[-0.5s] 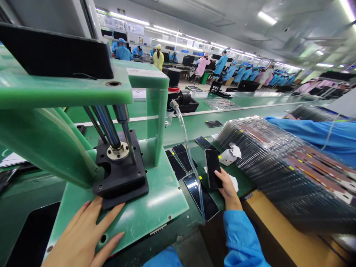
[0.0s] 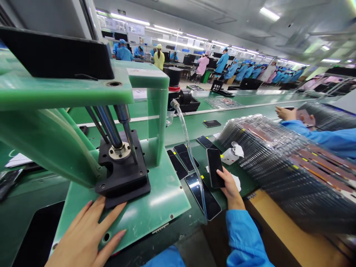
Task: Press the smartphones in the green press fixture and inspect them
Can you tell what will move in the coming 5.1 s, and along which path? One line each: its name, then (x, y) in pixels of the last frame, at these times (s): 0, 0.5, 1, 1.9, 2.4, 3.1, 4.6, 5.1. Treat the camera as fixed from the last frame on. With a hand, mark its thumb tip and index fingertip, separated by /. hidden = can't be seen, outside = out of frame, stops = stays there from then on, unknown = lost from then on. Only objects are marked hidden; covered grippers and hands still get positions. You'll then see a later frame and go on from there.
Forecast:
black smartphone with yellow tag: hidden hidden hidden hidden hidden hidden (131, 191) outside
black smartphone with yellow tag: (215, 168) (215, 168) (215, 168) (215, 167) (215, 168) (215, 168) hidden (150, 201)
left hand: (120, 234)/(123, 204) (123, 232)/(123, 204) (122, 231)/(123, 204) (121, 231)/(123, 204) (121, 232)/(124, 203) (118, 233)/(122, 205) (133, 196)/(131, 183) outside

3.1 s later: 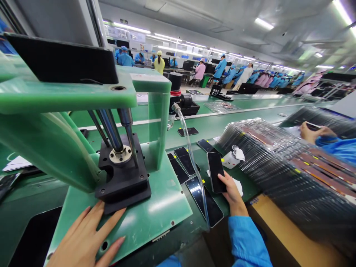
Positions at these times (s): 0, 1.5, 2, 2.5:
black smartphone with yellow tag: hidden (131, 196) outside outside
black smartphone with yellow tag: (216, 172) hidden (151, 207) (122, 180)
left hand: (117, 241)/(121, 210) (133, 201)/(131, 187) outside outside

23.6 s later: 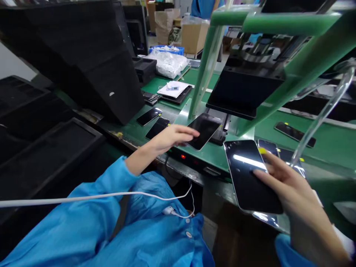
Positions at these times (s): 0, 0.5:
black smartphone with yellow tag: (202, 131) (135, 113)
left hand: (196, 139)/(200, 137) (143, 139)/(148, 134)

